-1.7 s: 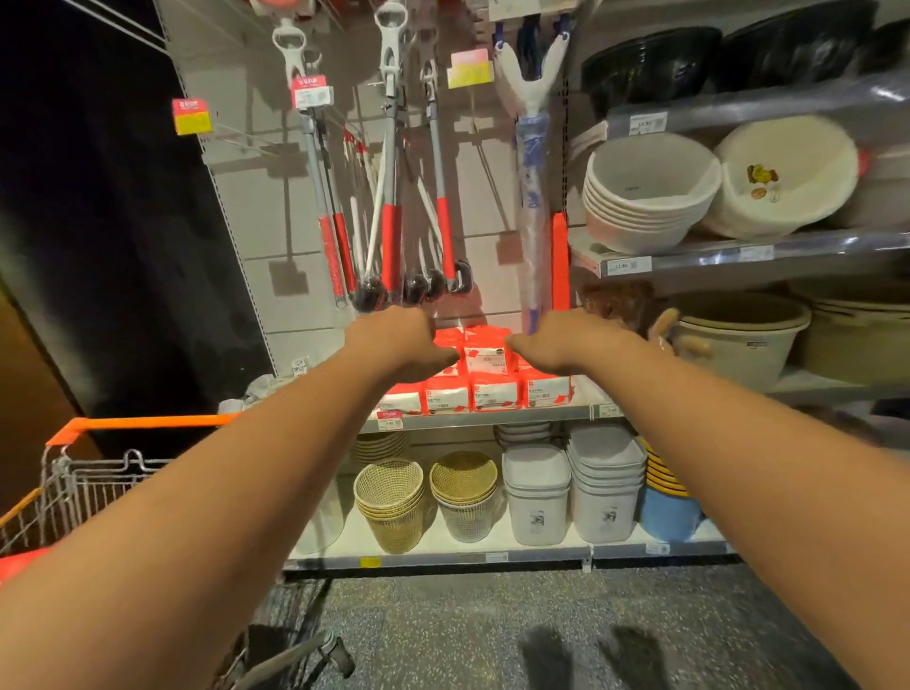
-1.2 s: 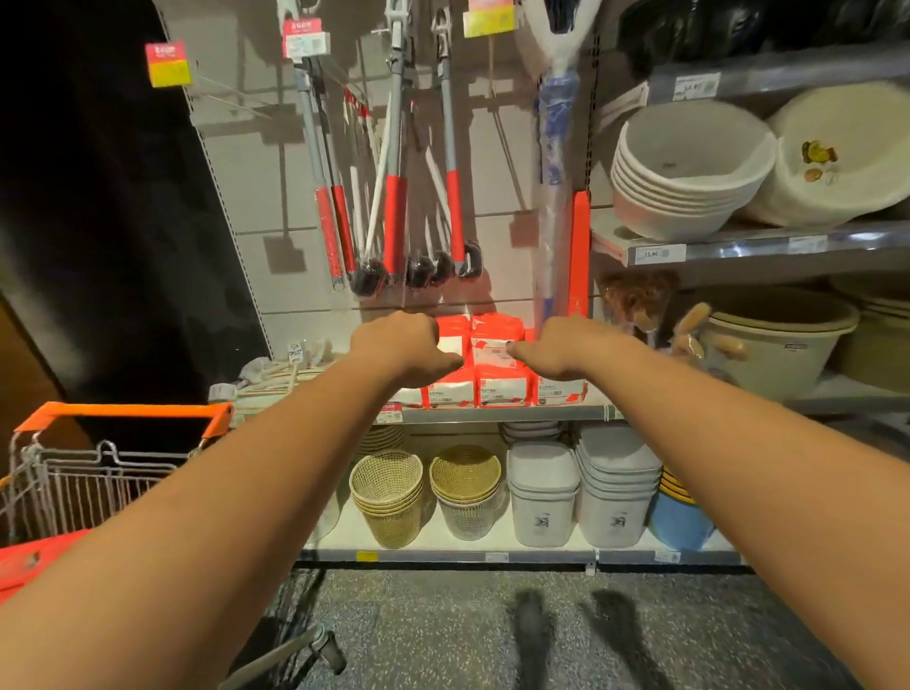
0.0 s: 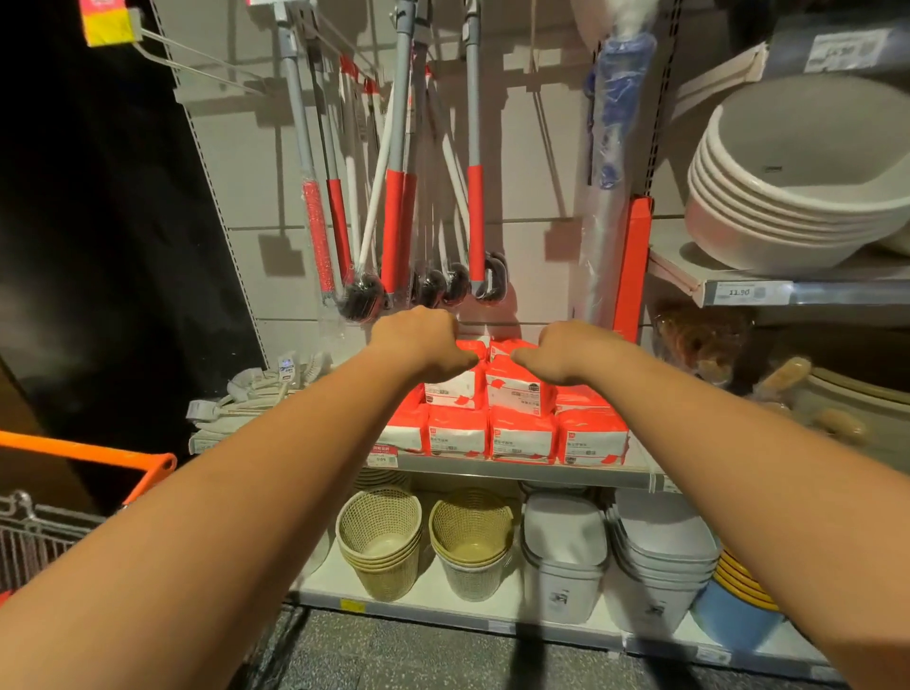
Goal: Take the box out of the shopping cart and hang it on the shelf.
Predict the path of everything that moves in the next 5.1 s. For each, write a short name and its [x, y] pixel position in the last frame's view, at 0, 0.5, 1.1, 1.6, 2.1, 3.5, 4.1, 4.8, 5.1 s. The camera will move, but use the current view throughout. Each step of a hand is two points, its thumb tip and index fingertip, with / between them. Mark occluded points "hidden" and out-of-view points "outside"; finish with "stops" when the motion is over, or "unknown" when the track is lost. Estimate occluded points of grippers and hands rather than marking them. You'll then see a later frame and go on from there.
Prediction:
left hand: [477, 354]/[449, 345] [425, 344]/[412, 333] [452, 317]/[435, 313] [459, 306]/[443, 305] [391, 320]/[370, 321] outside outside outside outside
right hand: [514, 347]/[540, 351] [457, 338]/[489, 345] [475, 313]/[498, 319] [482, 304]/[500, 309] [410, 318]/[426, 321] outside outside outside outside

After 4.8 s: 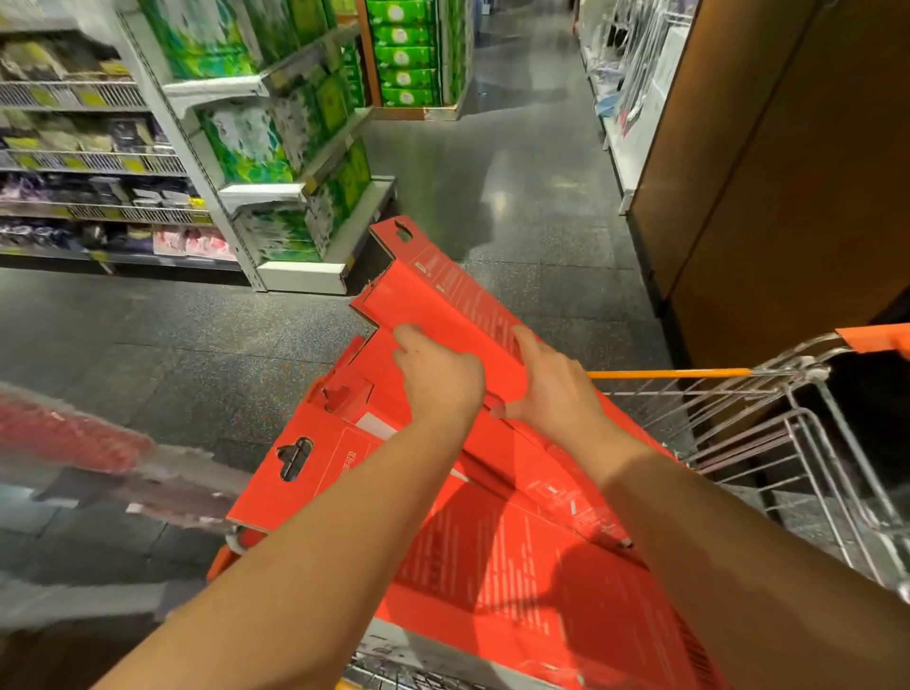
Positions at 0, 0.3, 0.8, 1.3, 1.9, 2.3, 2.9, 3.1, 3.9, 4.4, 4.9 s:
red and white mop box: [505, 381] [510, 379] [523, 360] [633, 300] outside hidden hidden hidden hidden hidden hidden
left hand: [448, 361]/[422, 330] [448, 362]/[421, 331] [454, 348]/[456, 333] [561, 227]/[543, 213] outside unknown
right hand: [490, 416]/[515, 333] [491, 408]/[510, 327] [483, 392]/[529, 317] [585, 280]/[669, 226] unknown

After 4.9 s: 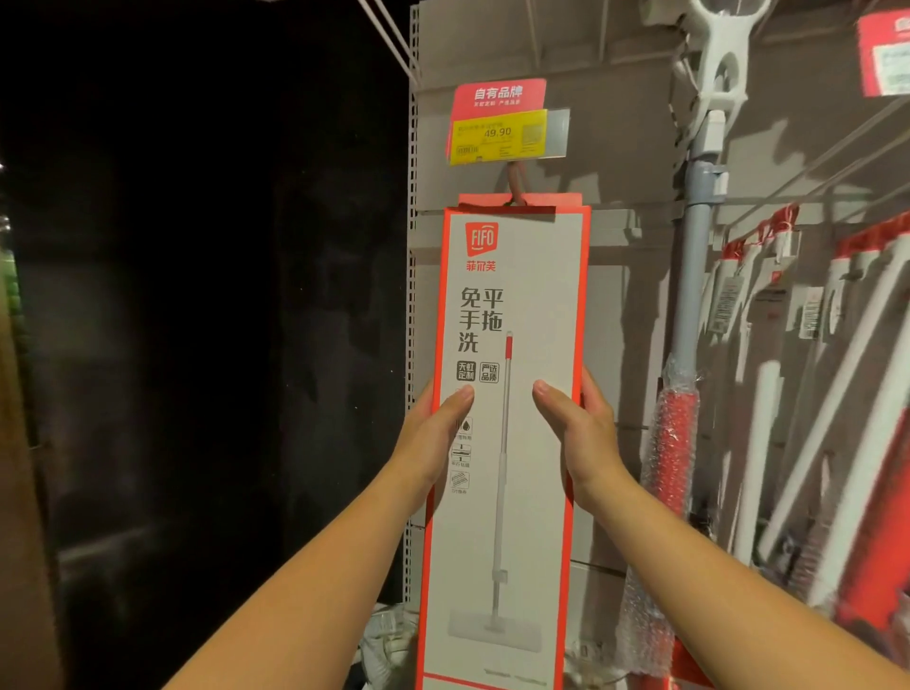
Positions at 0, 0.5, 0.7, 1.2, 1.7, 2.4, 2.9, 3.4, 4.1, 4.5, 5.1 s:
red and white mop box: [503, 462] [510, 452] [515, 441] [524, 425] [523, 417] [530, 400] stops
left hand: [474, 387]/[478, 372] [482, 385]/[483, 372] [489, 381]/[487, 368] [499, 372]/[496, 363] [498, 368]/[494, 356] [497, 367]/[483, 343] [504, 355]/[499, 349] [494, 429]/[487, 427] [206, 686]/[191, 677] outside unknown
right hand: [534, 388]/[543, 352] [534, 382]/[553, 352] [540, 381]/[552, 350] [545, 374]/[562, 349] [541, 365]/[563, 350] [575, 370]/[565, 355] [555, 372]/[569, 370] [530, 430]/[533, 428] [269, 661]/[288, 636] outside unknown

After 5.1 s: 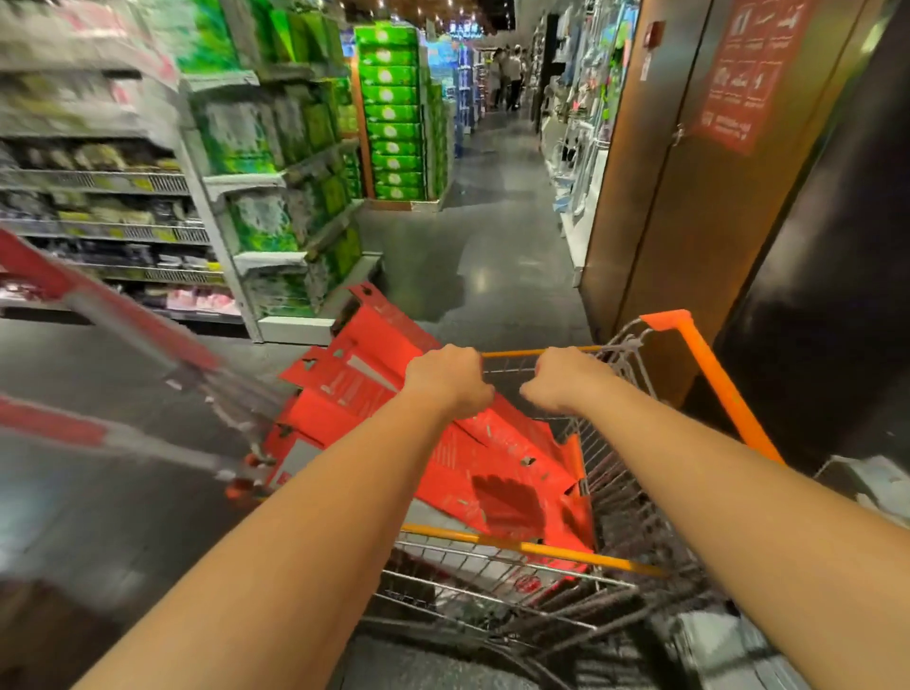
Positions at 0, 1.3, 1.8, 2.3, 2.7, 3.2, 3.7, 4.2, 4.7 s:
red and white mop box: [448, 405] [428, 371] [406, 362] [412, 323] [469, 333] [568, 303] [676, 321] [813, 285] outside
left hand: [488, 382]/[473, 372] [369, 308]/[350, 327] [361, 288]/[361, 316] [361, 250]/[386, 280] [429, 262]/[427, 255] [573, 237]/[560, 216] [715, 195]/[724, 184] [861, 37]/[871, 35] outside
right hand: [527, 385]/[541, 389] [390, 334]/[397, 326] [357, 345]/[389, 325] [385, 318]/[414, 294] [431, 288]/[465, 265] [580, 219]/[639, 203] [887, 70]/[905, 70] outside outside

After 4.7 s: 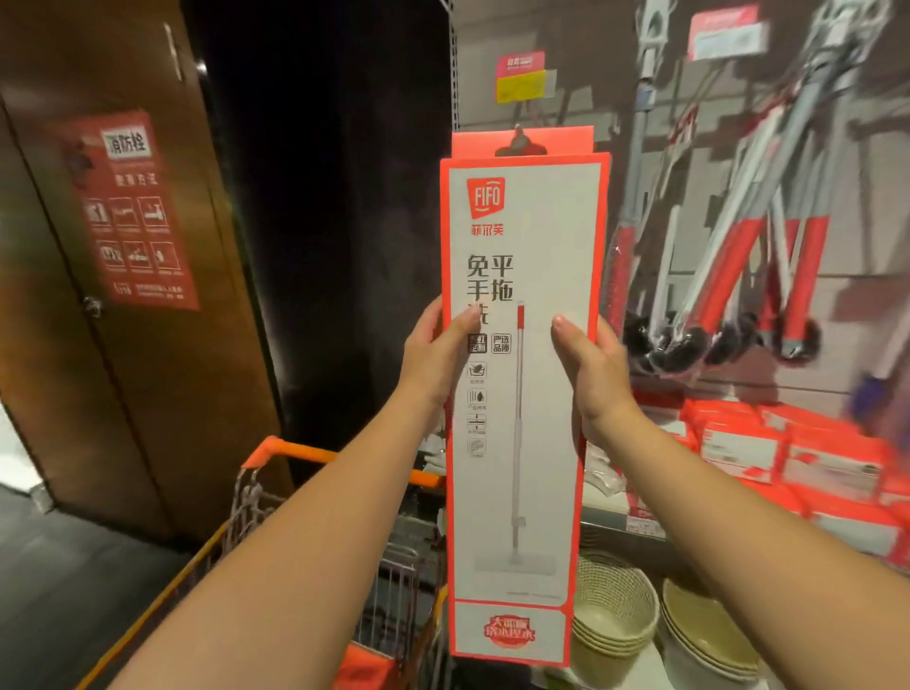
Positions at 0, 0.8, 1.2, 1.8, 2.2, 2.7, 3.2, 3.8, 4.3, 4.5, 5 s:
red and white mop box: [518, 413] [602, 374] [547, 333] [541, 279] [533, 263] [525, 263] [532, 272] [538, 267] [539, 265] stops
left hand: [475, 310]/[474, 301] [559, 299]/[564, 306] [514, 262]/[522, 271] [513, 212]/[520, 221] [505, 195]/[513, 205] [501, 201]/[509, 211] [510, 207]/[517, 213] [516, 210]/[521, 217] stops
right hand: [548, 322]/[553, 303] [620, 300]/[619, 286] [566, 265]/[568, 256] [557, 211]/[560, 206] [550, 195]/[551, 190] [541, 201]/[542, 195] [549, 209]/[552, 203] [552, 211]/[557, 205] stops

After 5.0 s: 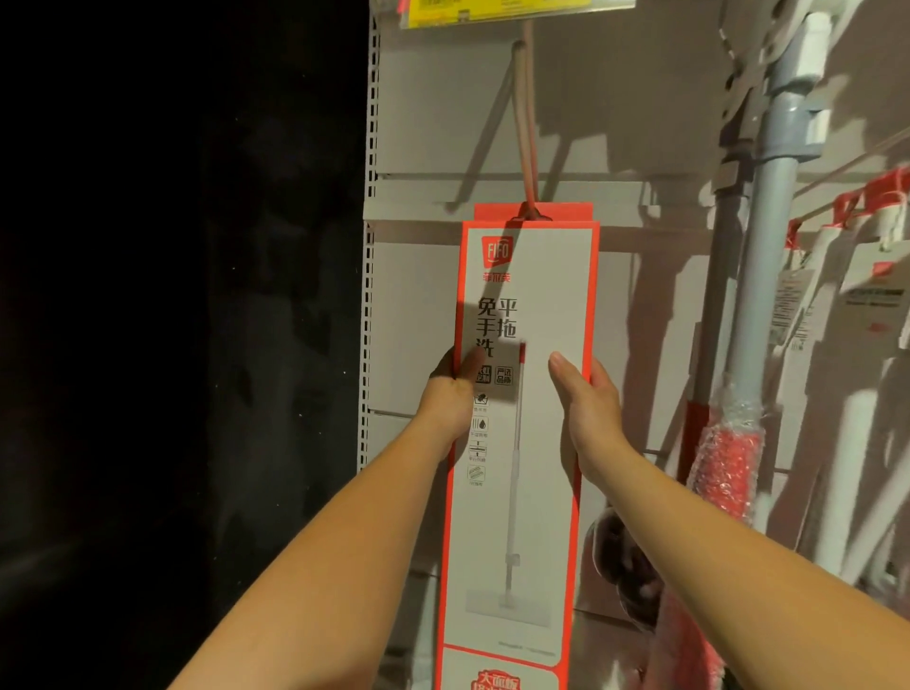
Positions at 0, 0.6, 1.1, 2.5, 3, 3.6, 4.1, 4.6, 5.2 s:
red and white mop box: [518, 455] [521, 436] [515, 436] [566, 475] [566, 475] hidden hidden hidden hidden
left hand: [477, 349]/[480, 353] [484, 354]/[481, 355] [480, 387]/[471, 375] outside unknown
right hand: [553, 357]/[555, 344] [548, 358]/[563, 347] [557, 383]/[563, 378] outside unknown

